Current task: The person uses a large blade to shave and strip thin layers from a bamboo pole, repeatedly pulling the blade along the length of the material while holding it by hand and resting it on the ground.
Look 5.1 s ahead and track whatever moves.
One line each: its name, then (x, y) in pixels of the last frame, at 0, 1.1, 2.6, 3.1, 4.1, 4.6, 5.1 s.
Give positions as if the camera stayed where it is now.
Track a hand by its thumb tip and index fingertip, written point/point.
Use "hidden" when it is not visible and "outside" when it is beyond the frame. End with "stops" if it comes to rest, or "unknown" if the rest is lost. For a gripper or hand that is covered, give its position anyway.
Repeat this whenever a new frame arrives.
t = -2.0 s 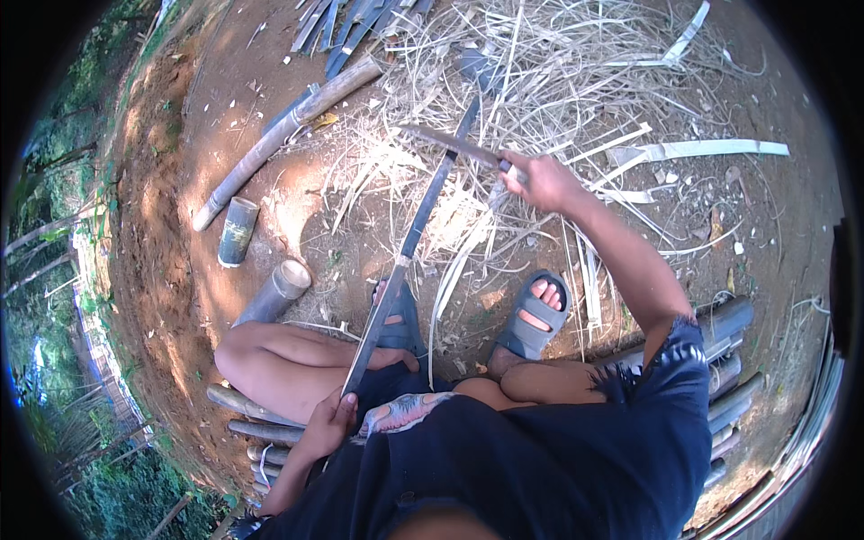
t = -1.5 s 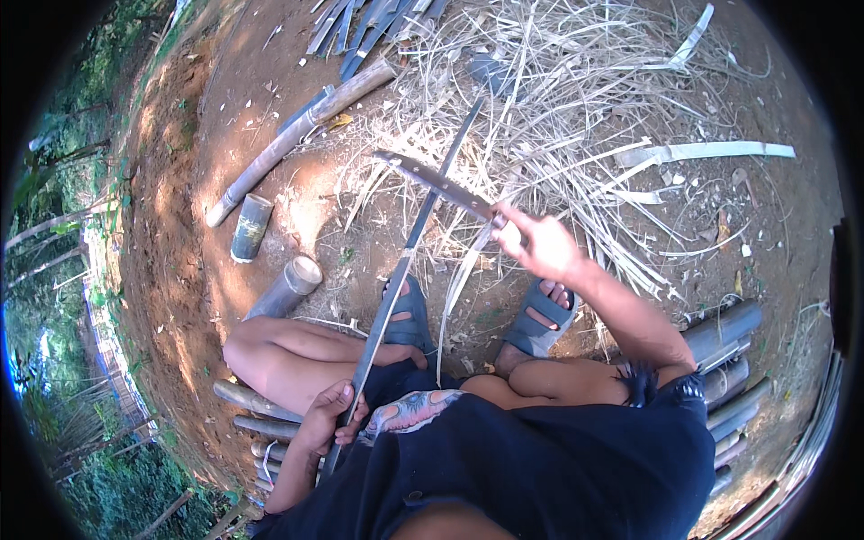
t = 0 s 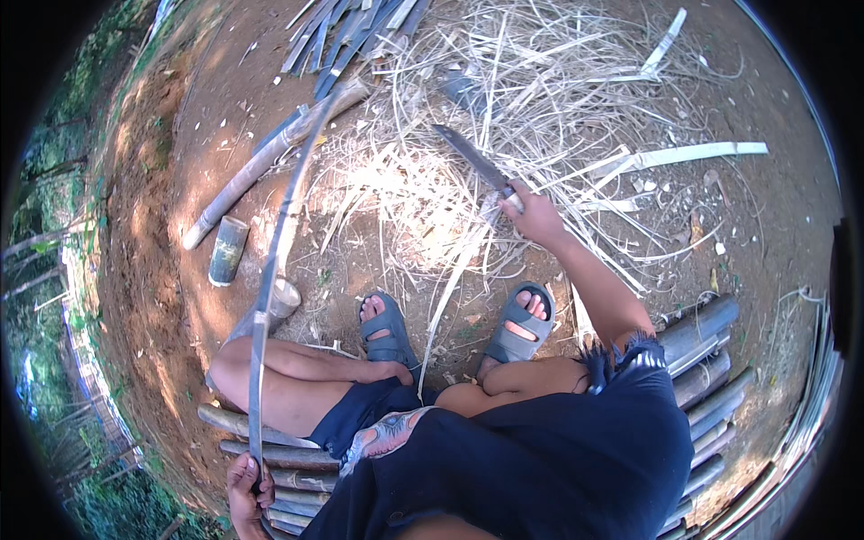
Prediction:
large knife with perforated blade: (483, 165) (490, 220) (490, 220) (485, 194) (404, 198) (289, 119) (401, 178)
narrow bamboo strip: (267, 277) (381, 55) stops
wide pale bamboo slat: (686, 154) (702, 146) (38, 343) (142, 196) (198, 204) (215, 202) (232, 179)
left hand: (248, 453)/(260, 467) (304, 133)/(303, 110) unknown
right hand: (502, 206)/(512, 184) (644, 163)/(652, 178) (312, 265)/(299, 243) (469, 217)/(489, 185) (405, 274)/(420, 250) (264, 234)/(273, 195) (391, 217)/(407, 209)

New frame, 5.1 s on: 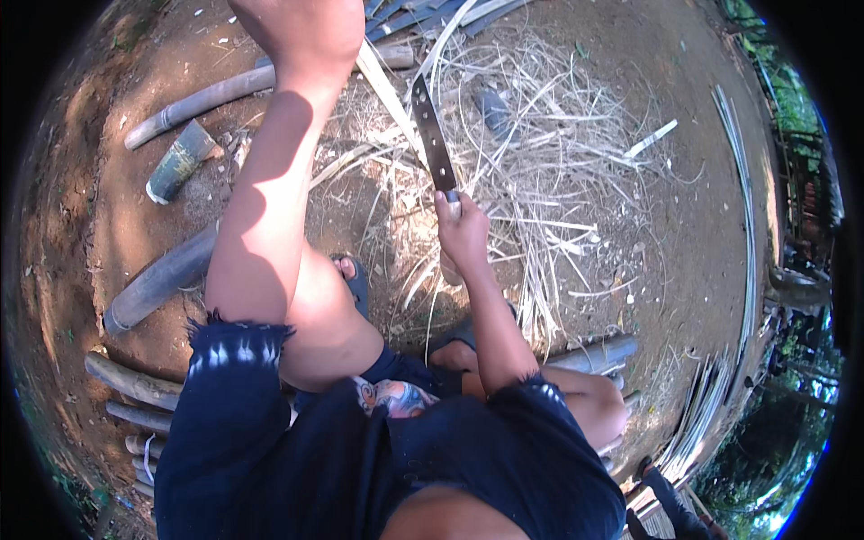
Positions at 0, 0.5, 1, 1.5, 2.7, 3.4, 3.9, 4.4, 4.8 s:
large knife with perforated blade: (439, 159) (423, 164) (408, 128) (436, 203) (422, 205) (372, 237) (387, 203) (422, 228) (603, 240)
wide pale bamboo slat: (378, 78) (349, 100) (328, 99) (227, 99) (179, 89) (385, 447) (446, 435) (494, 338) (761, 399)
right hand: (428, 192)/(438, 190) (421, 201)/(430, 204) (423, 204)/(437, 190) (443, 226)/(447, 235) (435, 325)/(461, 276) (418, 348)/(440, 310) (426, 349)/(460, 300) (449, 322)/(476, 288) (541, 378)/(592, 341)

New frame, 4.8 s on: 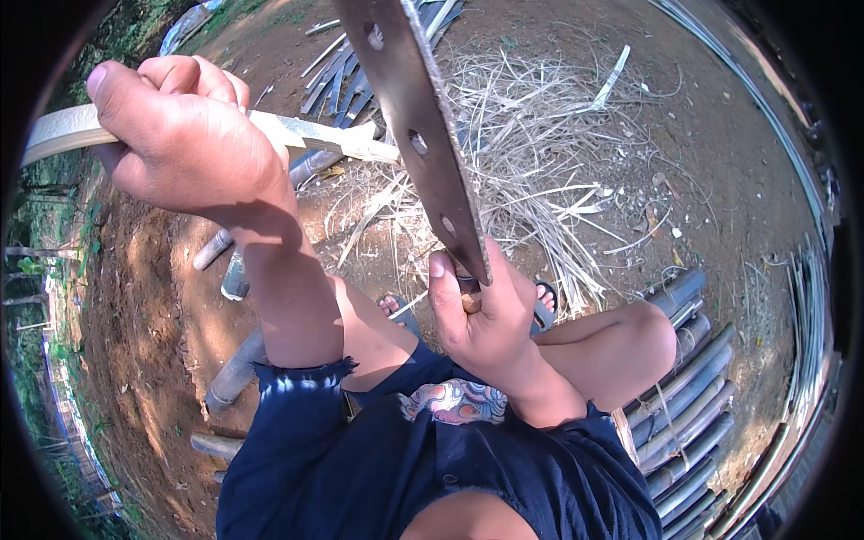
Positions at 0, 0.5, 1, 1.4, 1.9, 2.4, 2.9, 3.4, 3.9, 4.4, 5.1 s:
large knife with perforated blade: (429, 155) (446, 136) (407, 187) (385, 207) (472, 193) (489, 200) (487, 193) (288, 202) (327, 209) (481, 190) (476, 177)
wide pale bamboo slat: (290, 132) (390, 116) (320, 140) (275, 203) (281, 211) (283, 215) (272, 209) (255, 212) (284, 207) (288, 215) (271, 209)
right hand: (428, 264)/(438, 215) (457, 221)/(465, 198) (450, 245)/(457, 222) (431, 242)/(434, 222) (479, 227)/(487, 218) (489, 223)/(498, 219) (492, 216)/(500, 218) (355, 263)/(344, 213) (409, 239)/(404, 207) (480, 214)/(485, 201) (482, 213)/(490, 211)

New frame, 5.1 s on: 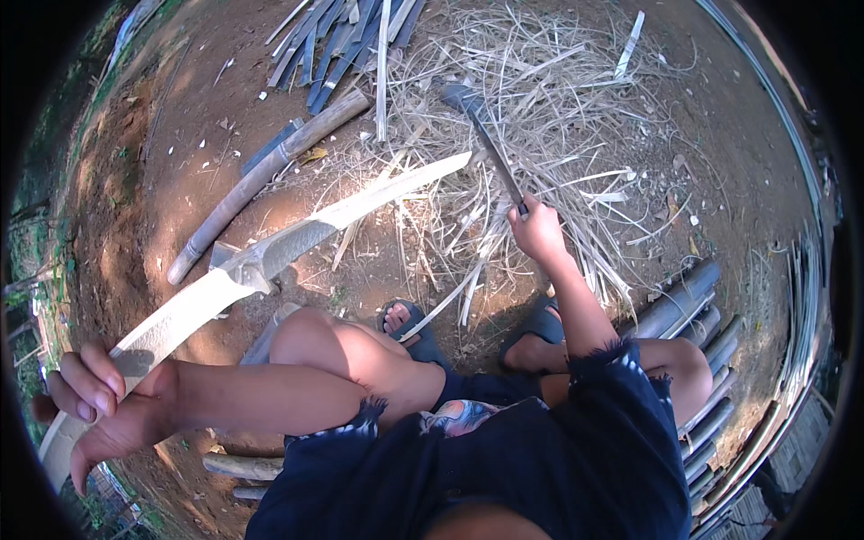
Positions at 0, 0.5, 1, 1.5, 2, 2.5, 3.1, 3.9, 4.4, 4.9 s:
large knife with perforated blade: (501, 165) (278, 292) (434, 201) (460, 196) (437, 197) (484, 184) (484, 183) (435, 177) (498, 162) (305, 246)
wide pale bamboo slat: (250, 270) (203, 350) (253, 299) (263, 271) (256, 277) (243, 263) (249, 248) (248, 242) (250, 252) (261, 270)
left hand: (89, 496)/(51, 415) (101, 500)/(120, 482) (110, 514)/(124, 490) (89, 477)/(97, 447) (81, 466)/(92, 434) (68, 431)/(71, 385) (68, 344)/(88, 350) (73, 356)/(89, 353) (85, 380)/(103, 365) (100, 444)/(114, 412)
right hand: (510, 211)/(517, 206) (410, 344)/(380, 294) (464, 277)/(461, 238) (480, 250)/(481, 219) (485, 241)/(487, 214) (498, 231)/(503, 212) (499, 232)/(500, 209) (484, 225)/(480, 200) (504, 209)/(511, 200) (410, 284)/(390, 228)

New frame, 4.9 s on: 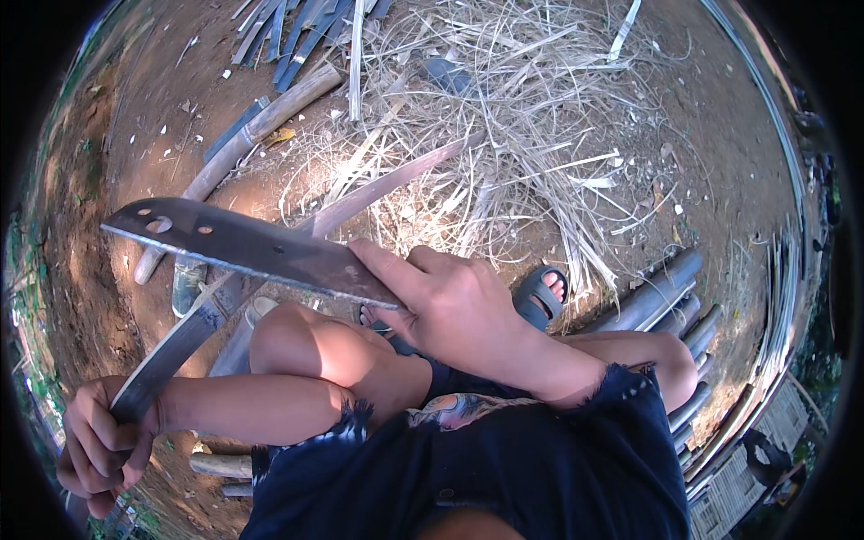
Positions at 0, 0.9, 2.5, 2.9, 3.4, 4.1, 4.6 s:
large knife with perforated blade: (277, 256) (485, 160) (355, 174) (394, 166) (380, 175) (495, 145) (472, 141)
wide pale bamboo slat: (229, 290) (245, 273) (222, 240) (220, 237) (221, 228) (233, 218) (234, 218)
left hand: (105, 519)/(107, 480) (98, 498)/(103, 463) unknown
right hand: (398, 293)/(375, 233) (508, 201)/(510, 183) (415, 244)/(409, 197) (429, 228)/(432, 191) (444, 212)/(448, 182) (491, 177)/(502, 184) (480, 185)/(491, 190)

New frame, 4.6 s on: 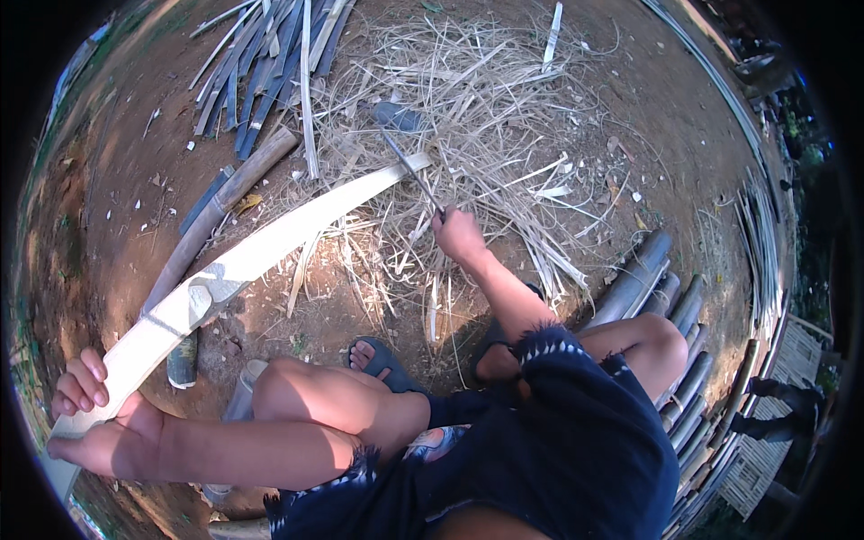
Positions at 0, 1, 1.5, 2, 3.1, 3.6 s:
large knife with perforated blade: (419, 180) (460, 219) (614, 395) (614, 395) (455, 218) (433, 321)
wide pale bamboo slat: (216, 283) (151, 405) hidden (514, 216) (400, 293) (394, 313)
right hand: (435, 219)/(446, 221) (459, 228)/(480, 207) (443, 294)/(406, 226) (585, 78)/(490, 83) (462, 238)/(462, 238) (480, 381)/(483, 331)

